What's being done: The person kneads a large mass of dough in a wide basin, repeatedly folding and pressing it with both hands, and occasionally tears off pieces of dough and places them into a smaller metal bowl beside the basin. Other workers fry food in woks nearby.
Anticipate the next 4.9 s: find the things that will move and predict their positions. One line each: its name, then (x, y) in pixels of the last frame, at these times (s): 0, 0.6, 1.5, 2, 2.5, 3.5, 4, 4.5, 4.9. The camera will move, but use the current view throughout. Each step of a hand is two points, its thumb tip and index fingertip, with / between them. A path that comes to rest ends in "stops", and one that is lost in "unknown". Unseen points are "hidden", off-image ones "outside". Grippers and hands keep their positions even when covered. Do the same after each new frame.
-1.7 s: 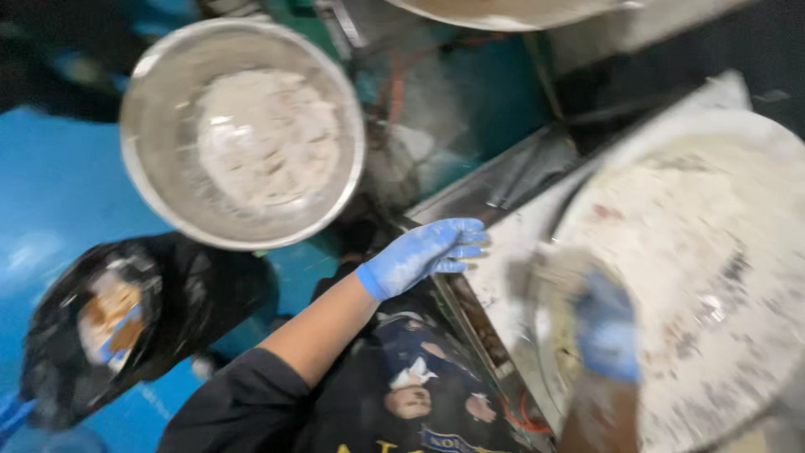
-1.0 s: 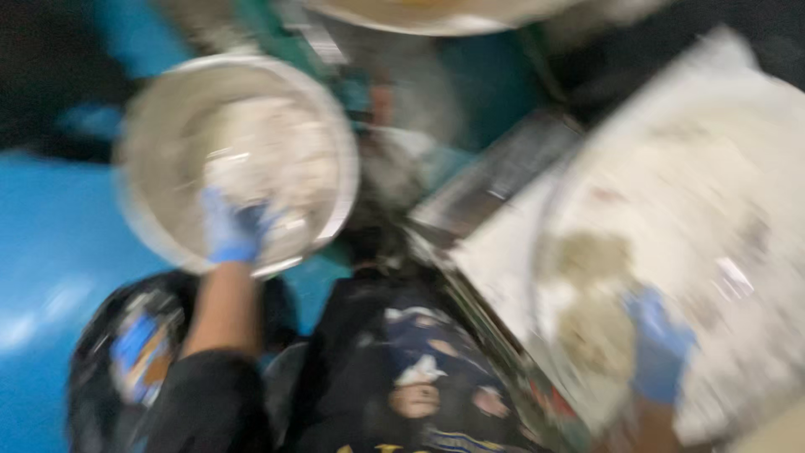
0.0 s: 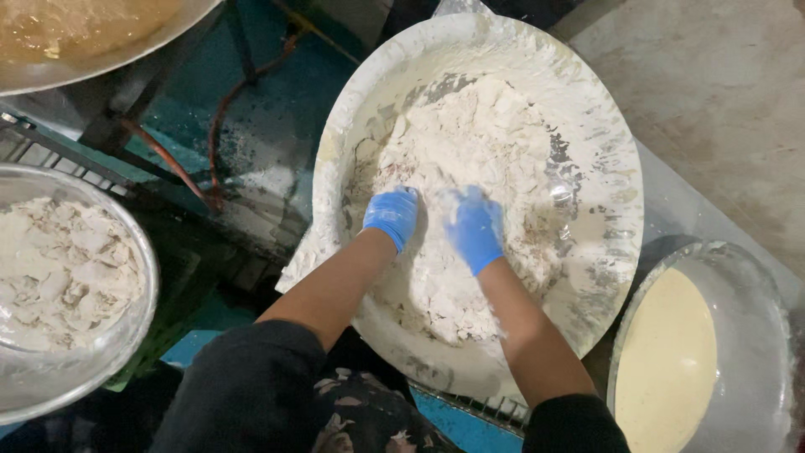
flour-coated clump: hidden (551, 237) (534, 227) hidden hidden (376, 221) (67, 304) hidden hidden
left hand: (409, 205)/(410, 199) (448, 218)/(440, 219) (417, 214)/(408, 205) (436, 255)/(445, 226) (445, 228)/(434, 225) (347, 212)/(375, 197) (42, 308)/(74, 291) (306, 250)/(314, 240) (396, 249)/(398, 233)
right hand: (445, 208)/(451, 191) (547, 245)/(547, 233) (507, 234)/(531, 215) (461, 234)/(462, 205) (459, 204)/(459, 193) (401, 253)/(402, 232) (341, 247)/(336, 228) (492, 267)/(504, 250) (412, 288)/(411, 259)

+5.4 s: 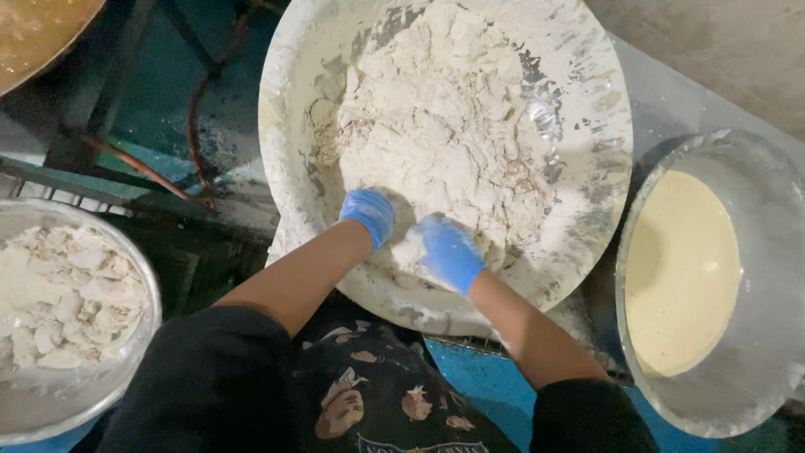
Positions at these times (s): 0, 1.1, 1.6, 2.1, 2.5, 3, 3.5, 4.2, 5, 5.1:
flour-coated piece: hidden hidden hidden hidden hidden hidden hidden (301, 225) (74, 339) (75, 335)
flour-coated clump: hidden (440, 241) (452, 231) (506, 218) (515, 220) (506, 227) (499, 223) (464, 198) (113, 259) (53, 265)
left hand: (382, 216)/(382, 211) (377, 217)/(373, 206) (384, 210)/(378, 195) (394, 258)/(392, 250) (408, 246)/(402, 234) (372, 262)/(371, 258) (388, 276)/(384, 272) (266, 233)/(302, 206) (92, 323)/(97, 330) (89, 318)/(91, 325)
right hand: (422, 250)/(417, 237) (432, 256)/(428, 243) (438, 243)/(441, 230) (493, 227)/(493, 212) (502, 229)/(502, 214) (494, 239)/(494, 223) (496, 233)/(497, 217) (486, 186)/(471, 174) (126, 263)/(120, 252) (125, 264)/(117, 249)

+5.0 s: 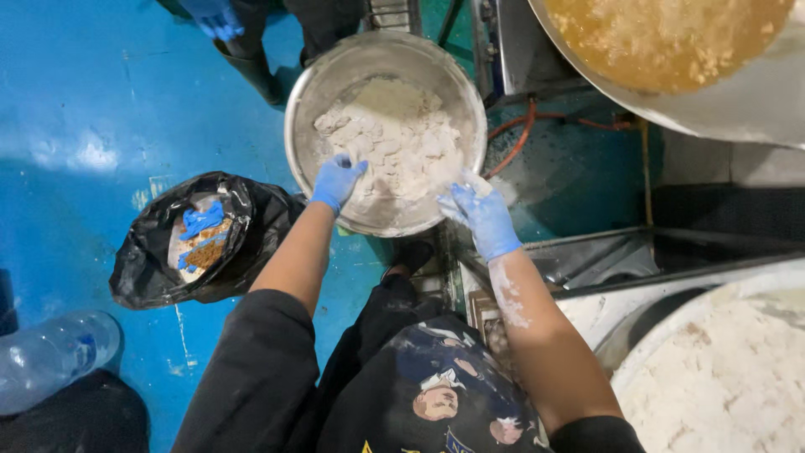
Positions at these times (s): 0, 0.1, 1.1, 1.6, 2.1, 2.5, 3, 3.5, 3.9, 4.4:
flour-coated clump: (455, 180) (436, 144) hidden hidden hidden hidden hidden hidden hidden hidden
flour-coated piece: hidden hidden hidden hidden hidden hidden (592, 357) (596, 376) (599, 393) (657, 396)
flour-coated clump: hidden hidden hidden hidden hidden (590, 433) outside outside outside outside
left hand: (367, 164)/(356, 166) (370, 161)/(359, 159) (566, 365)/(572, 362) (534, 368)/(546, 349) (553, 352)/(557, 340) (574, 377)/(559, 353) (580, 356)/(573, 345) (555, 383)/(547, 368) (592, 388)/(581, 378) (645, 379)/(642, 366)
right hand: (458, 192)/(456, 177) (461, 194)/(461, 177) (542, 428)/(565, 417) (520, 392)/(542, 394) (531, 385)/(536, 380) (579, 430)/(577, 414) (611, 452)/(609, 441) outside/(601, 450) outside outside/(691, 446)

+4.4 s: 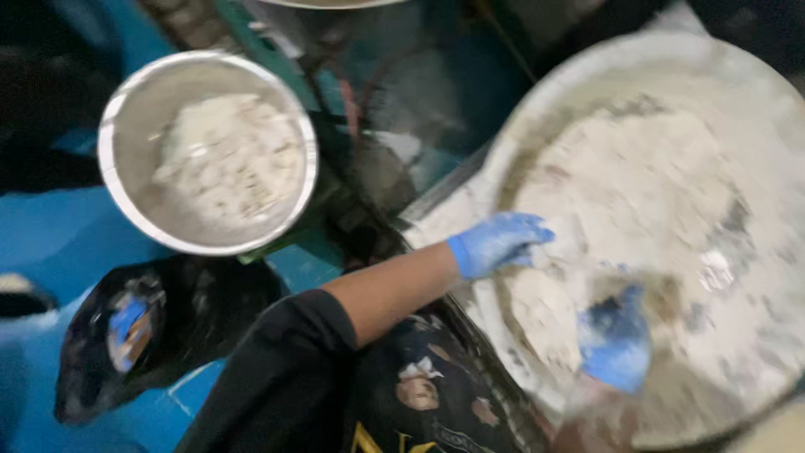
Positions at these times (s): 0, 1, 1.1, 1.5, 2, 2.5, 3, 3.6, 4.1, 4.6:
flour-coated piece: (560, 242) (217, 178) (200, 149) hidden hidden hidden hidden hidden hidden hidden
flour-coated clump: (606, 289) (258, 164) (245, 155) hidden hidden hidden hidden hidden hidden hidden
flour-coated clump: hidden hidden hidden hidden hidden (514, 311) (569, 302) (605, 328) (579, 333) (595, 311)
flour-coated piece: hidden hidden hidden hidden hidden hidden hidden hidden (539, 262) (564, 262)
left hand: (540, 234)/(544, 224) (218, 173)/(222, 181) (211, 165)/(213, 170) (375, 178)/(375, 178) (485, 266)/(489, 259) (529, 258)/(535, 245) (535, 277)/(532, 268) (533, 274)/(538, 268) (554, 247)/(554, 251) (567, 245)/(575, 239)
right hand: (626, 283)/(613, 268) (258, 150)/(258, 146) (269, 148)/(267, 142) (535, 240)/(540, 218) (503, 311)/(497, 305) (514, 324)/(509, 304) (590, 310)/(587, 288) (625, 332)/(620, 310) (610, 329)/(605, 306) (612, 293)/(609, 275)

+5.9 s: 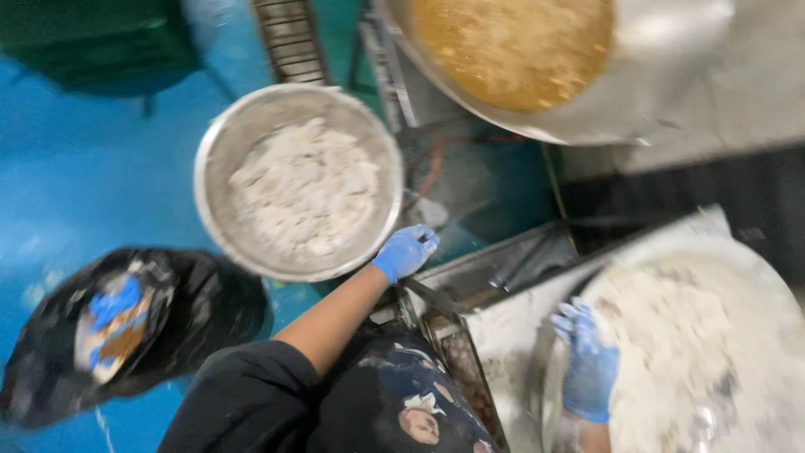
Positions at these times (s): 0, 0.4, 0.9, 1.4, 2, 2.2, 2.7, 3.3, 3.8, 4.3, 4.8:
flour-coated clump: hidden hidden hidden hidden (628, 451) (619, 434) (570, 368) (397, 247) hidden hidden hidden
flour-coated piece: hidden hidden hidden hidden hidden hidden hidden hidden hidden (604, 358) (618, 404)
left hand: (438, 241)/(433, 241) (574, 375)/(573, 360) (559, 343)/(563, 333) (531, 353)/(529, 349) (584, 399)/(589, 403) (598, 426)/(601, 418) (581, 373)/(568, 365) (404, 227)/(403, 223) (326, 230)/(324, 237) (368, 232)/(370, 234) (487, 293)/(494, 292)
right hand: (579, 324)/(574, 306) (565, 386)/(591, 364) (575, 362)/(590, 342) (561, 369)/(559, 360) (619, 448)/(622, 439) (624, 447)/(636, 431) (606, 413)/(618, 404) (548, 339)/(572, 323) (559, 322)/(574, 317) (613, 367)/(610, 361) (631, 411)/(628, 402)

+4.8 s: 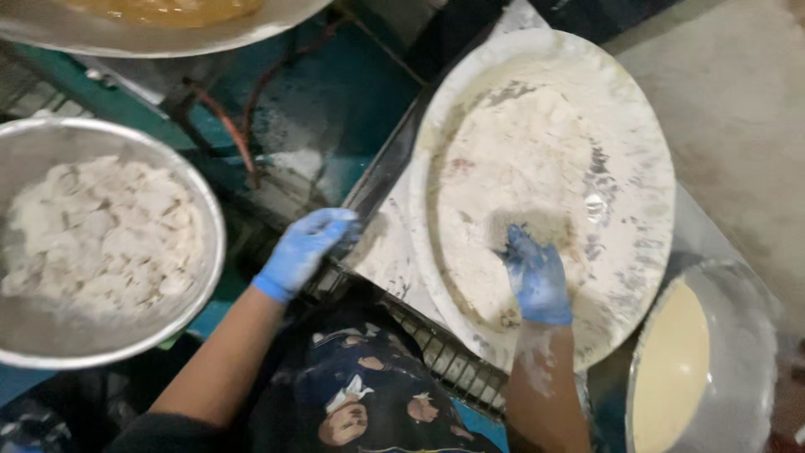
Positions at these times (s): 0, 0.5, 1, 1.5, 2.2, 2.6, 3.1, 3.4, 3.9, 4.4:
flour-coated piece: (509, 239) (205, 226) hidden hidden hidden hidden hidden hidden hidden hidden
flour-coated piece: hidden hidden hidden hidden hidden (435, 200) (523, 219) (408, 215) (120, 254) hidden
left hand: (337, 226)/(348, 218) (191, 226)/(199, 215) (190, 229)/(207, 229) (228, 228)/(241, 221) (264, 225)/(275, 223) (259, 243)/(270, 239) (296, 240)/(303, 235) (356, 215)/(378, 205) (107, 249)/(101, 246) (195, 244)/(211, 240)
right hand: (521, 239)/(515, 233) (469, 206)/(477, 188) (457, 215)/(466, 189) (458, 235)/(459, 222) (425, 228)/(428, 205) (439, 204)/(441, 202) (514, 219)/(510, 214) (458, 231)/(450, 214) (470, 239)/(472, 225) (482, 257)/(481, 241)

